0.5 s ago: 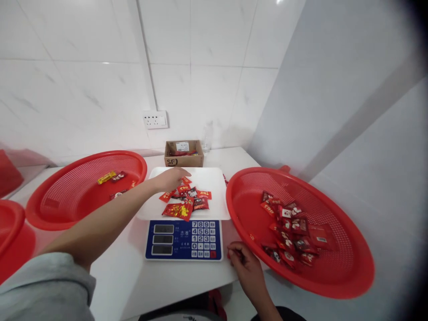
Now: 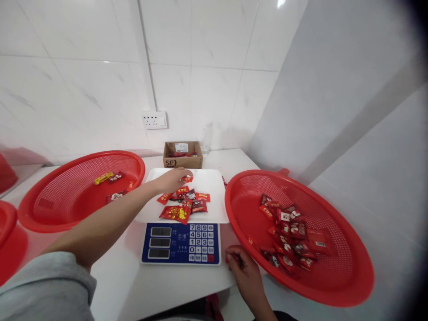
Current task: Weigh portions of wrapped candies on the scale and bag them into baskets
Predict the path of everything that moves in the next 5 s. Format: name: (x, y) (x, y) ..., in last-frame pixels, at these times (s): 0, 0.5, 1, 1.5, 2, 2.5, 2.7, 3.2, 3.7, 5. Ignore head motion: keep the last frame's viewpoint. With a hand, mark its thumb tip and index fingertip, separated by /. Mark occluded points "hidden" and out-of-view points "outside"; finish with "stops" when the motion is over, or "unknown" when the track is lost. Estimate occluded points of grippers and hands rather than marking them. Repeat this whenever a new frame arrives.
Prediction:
small red wrapped candy: hidden hidden hidden hidden hidden (175, 183) (175, 183) (174, 179) (173, 176) (213, 242)
handful of candies with large red and yellow packet: (176, 212) (176, 212) (176, 212) (176, 212) (183, 212) (186, 217) (186, 216) (178, 210) stops
left hand: (184, 182)/(192, 178) (193, 192)/(194, 184) (200, 198)/(200, 192) (178, 204)/(176, 178) (187, 211)/(184, 183) (208, 214)/(208, 194) (205, 208)/(205, 194) (185, 186)/(190, 180) (176, 178)/(180, 178) (205, 218)/(213, 217)

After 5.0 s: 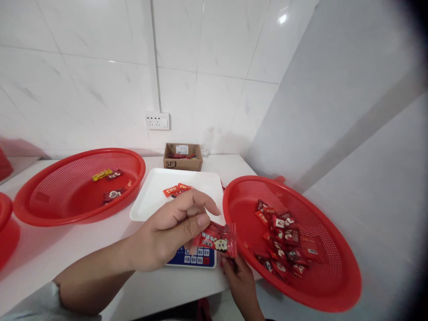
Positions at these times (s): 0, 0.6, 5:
small red wrapped candy: (215, 239) (180, 184) hidden
left hand: (206, 217)/(215, 217) (175, 183)/(179, 184) unknown

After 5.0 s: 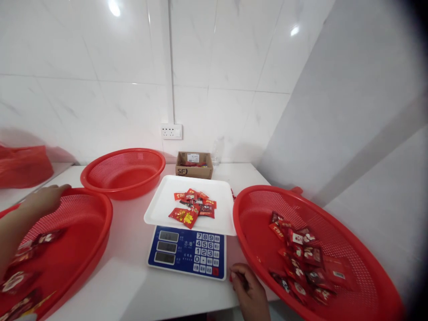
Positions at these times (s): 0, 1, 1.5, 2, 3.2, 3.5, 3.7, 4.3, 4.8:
handful of candies with large red and yellow packet: (185, 216) (185, 216) (194, 215) (174, 197) hidden hidden hidden hidden hidden
handful of small red wrapped candies: (190, 195) (190, 195) (190, 195) (190, 195) (202, 194) (169, 170) (141, 170) (126, 191) (126, 191)
handful of red and black wrapped candies: (207, 209) (207, 209) (207, 209) (207, 209) (207, 209) (207, 209) (207, 209) (207, 209) (224, 209)

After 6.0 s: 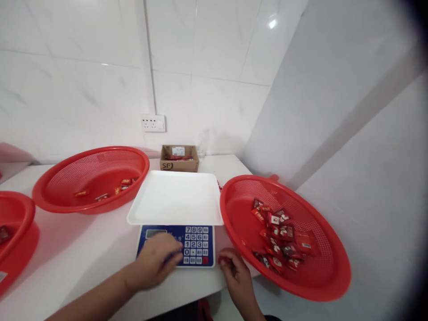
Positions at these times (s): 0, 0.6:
right hand: (223, 260)/(219, 258) (202, 226)/(193, 220)

